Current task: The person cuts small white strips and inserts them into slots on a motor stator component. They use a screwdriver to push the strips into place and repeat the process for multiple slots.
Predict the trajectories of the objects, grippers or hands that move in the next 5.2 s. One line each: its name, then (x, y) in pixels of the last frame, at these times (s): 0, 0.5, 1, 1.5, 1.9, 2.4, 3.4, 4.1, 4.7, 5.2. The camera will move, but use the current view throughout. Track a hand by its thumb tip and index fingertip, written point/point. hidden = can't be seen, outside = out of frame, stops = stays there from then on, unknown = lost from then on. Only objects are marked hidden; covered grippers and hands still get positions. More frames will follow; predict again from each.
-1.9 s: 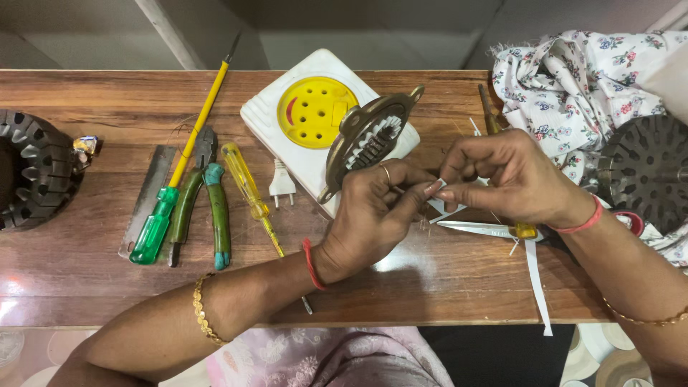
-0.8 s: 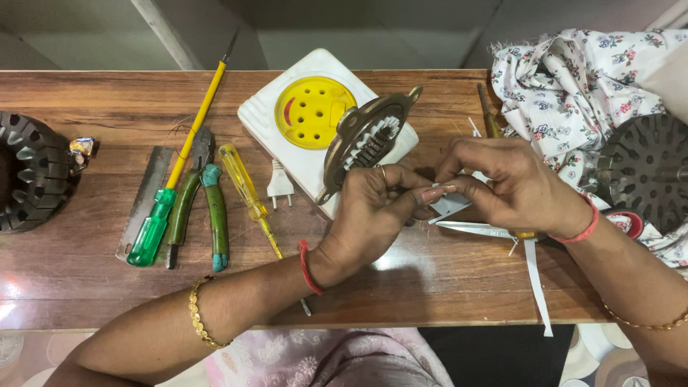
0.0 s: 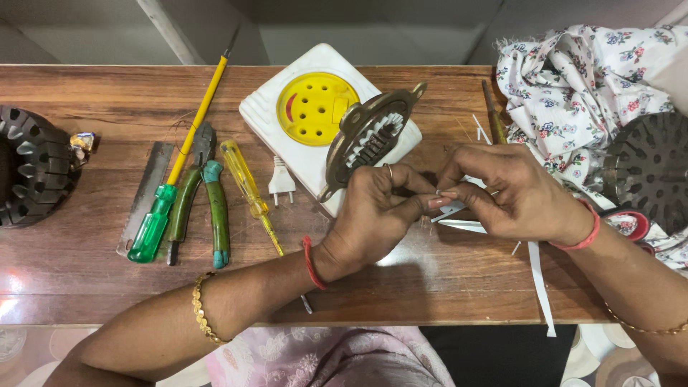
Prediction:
small white paper piece: (439, 193) (438, 193) (438, 198) (436, 205) (440, 199) (446, 192) (438, 198) (433, 211) (425, 210) (426, 211)
left hand: (434, 199)/(438, 199) (435, 199)/(434, 201) (438, 204)/(433, 207) (437, 210)/(429, 210) (416, 208)/(419, 198) (440, 199)/(445, 193) (430, 208)/(432, 202) (433, 196)/(436, 197) (406, 201)/(418, 186) (414, 199)/(413, 197)
right hand: (454, 193)/(453, 189) (455, 193)/(454, 190) (454, 199)/(452, 196) (450, 207)/(450, 209) (448, 204)/(458, 204) (457, 184)/(460, 186) (451, 207)/(451, 208) (440, 207)/(455, 207) (437, 209)/(451, 210) (436, 208)/(456, 212)

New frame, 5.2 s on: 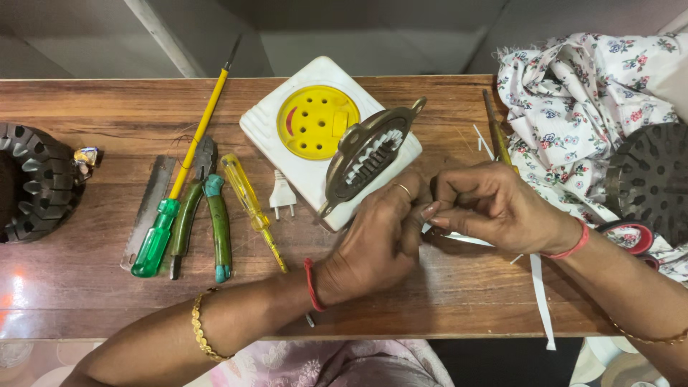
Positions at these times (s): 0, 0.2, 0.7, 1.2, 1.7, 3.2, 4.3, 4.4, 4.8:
scissors with red and black handles: (543, 246) (543, 246) (543, 246) (543, 246) (543, 246) (493, 220) (563, 251) (558, 252) (559, 226)
screwdriver with amber-yellow handle: (504, 160) (504, 160) (504, 160) (504, 160) (506, 183) (438, 174) (557, 160) stops
bunch of white paper scraps: (468, 213) (468, 213) (468, 213) (468, 213) (468, 213) hidden (466, 195) (471, 195) (468, 155)
thin white paper strip: (464, 221) (464, 221) (464, 221) (464, 221) (464, 221) hidden (448, 233) (445, 239) (466, 225)
left hand: (415, 214)/(414, 213) (429, 207)/(424, 210) (420, 215)/(422, 217) (413, 221)/(420, 211) (406, 269)/(397, 252) (402, 265)/(409, 245) stops
right hand: (437, 223)/(457, 228) (438, 221)/(455, 227) (438, 231)/(455, 232) (485, 168)/(493, 157) (499, 178)/(493, 173) (435, 205)/(451, 182) (487, 240)/(452, 192) (476, 251)/(447, 206) (498, 202)/(466, 167)

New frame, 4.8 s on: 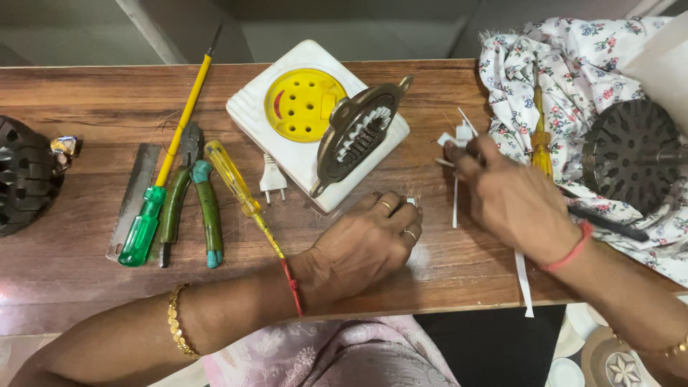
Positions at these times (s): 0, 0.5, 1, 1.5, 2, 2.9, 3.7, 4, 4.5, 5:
scissors with red and black handles: (543, 200) (542, 214) (551, 224) (535, 217) (530, 210) (534, 218) (540, 219) (534, 215) (533, 221) (532, 221)
thin white paper strip: (456, 198) (454, 178) stops
left hand: (396, 247)/(403, 229) (400, 245)/(408, 220) (405, 248)/(414, 227) (399, 250)/(397, 235) (399, 250)/(398, 233) (395, 259)/(388, 249) (396, 246)/(407, 223) (397, 240)/(410, 213) (393, 220)/(423, 172) (400, 217)/(407, 155)
right hand: (486, 182)/(454, 150) (482, 219)/(461, 191) (474, 224)/(456, 204) (460, 225)/(442, 205) (459, 217)/(446, 205) (459, 231)/(442, 203) (467, 207)/(455, 197) (460, 218)/(444, 203) (462, 228)/(442, 207) (457, 225)/(440, 206)

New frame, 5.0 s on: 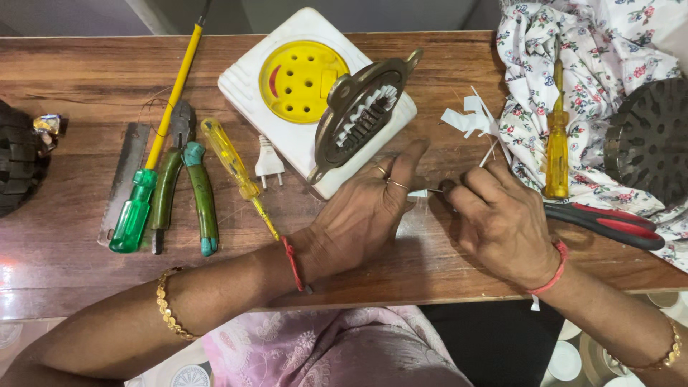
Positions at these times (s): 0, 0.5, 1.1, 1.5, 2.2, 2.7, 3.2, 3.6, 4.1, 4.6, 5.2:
small white paper piece: (418, 193) hidden hidden hidden (430, 188) (424, 192) (427, 175) (427, 181) (418, 175) stops
scissors with red and black handles: (548, 211) (549, 206) (550, 205) (551, 205) (555, 199) (530, 197) (532, 198) (531, 201) (566, 195) (558, 188) (554, 188)
left hand: (404, 201)/(415, 135) (402, 206)/(423, 155) (403, 204)/(419, 161) (405, 201)/(421, 160) (399, 197)/(437, 143) (402, 205)/(427, 164) (407, 200)/(432, 179) (401, 229)/(408, 199) (404, 218)/(424, 182) (401, 223)/(417, 196) (408, 224)/(410, 208)
right hand: (465, 211)/(447, 191) (459, 213)/(444, 191) (469, 216)/(443, 190) (471, 220)/(448, 195) (485, 169)/(481, 147) (437, 209)/(445, 199) (461, 204)/(450, 189) (469, 180)/(460, 157) (504, 181)/(498, 165) (470, 187)/(457, 174) (472, 191)/(453, 176)

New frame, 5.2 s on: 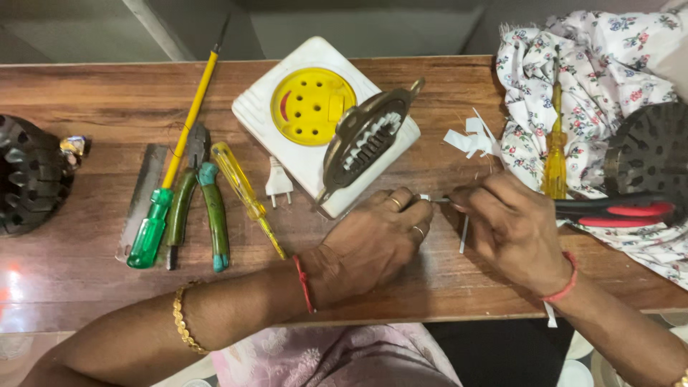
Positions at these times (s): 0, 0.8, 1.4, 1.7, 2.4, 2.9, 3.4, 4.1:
small white paper piece: (425, 198) (427, 195) (424, 196) (423, 196) (428, 196) (426, 208) (424, 209) (423, 213)
scissors with red and black handles: (556, 207) (539, 200) (546, 213) (548, 215) (551, 219) (543, 222) (538, 222) (544, 226)
left hand: (414, 242)/(416, 227) (409, 249)/(414, 228) (402, 243)/(416, 228) (405, 247)/(418, 231) (408, 237)/(435, 200) (421, 219)/(422, 145) (415, 224)/(412, 159) (407, 218)/(422, 156)
right hand: (476, 210)/(457, 196) (471, 212)/(458, 201) (467, 217)/(453, 200) (461, 210)/(452, 198) (466, 216)/(455, 203) (461, 224)/(449, 209) (460, 229)/(441, 205) (457, 230)/(446, 216)

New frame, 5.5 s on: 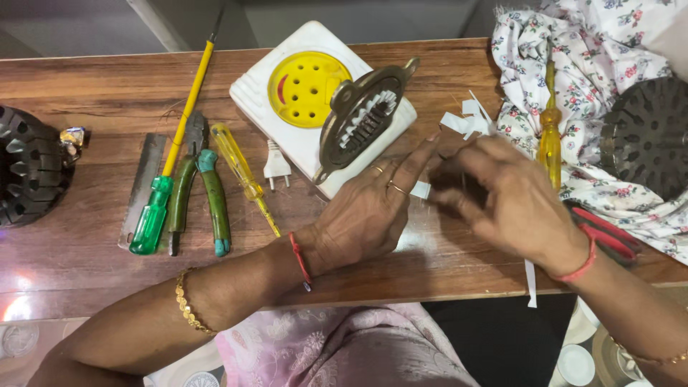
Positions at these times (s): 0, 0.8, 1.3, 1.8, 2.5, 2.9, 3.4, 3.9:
small white paper piece: (420, 190) (419, 191) (427, 169) (420, 171) (422, 185) stops
scissors with red and black handles: (541, 204) (503, 207) stops
left hand: (398, 202)/(425, 132) (397, 200)/(427, 135) (411, 184)/(410, 134) (412, 180)/(414, 169) (402, 188)/(414, 185) (407, 187)/(411, 185) (418, 192)/(417, 185) (409, 189)/(414, 187)
right hand: (444, 199)/(446, 176) (435, 198)/(436, 185) (446, 176)/(452, 172) (437, 191)/(435, 169) (438, 183)/(434, 182) (428, 202)/(431, 184) (441, 187)/(441, 185) (437, 199)/(437, 179)

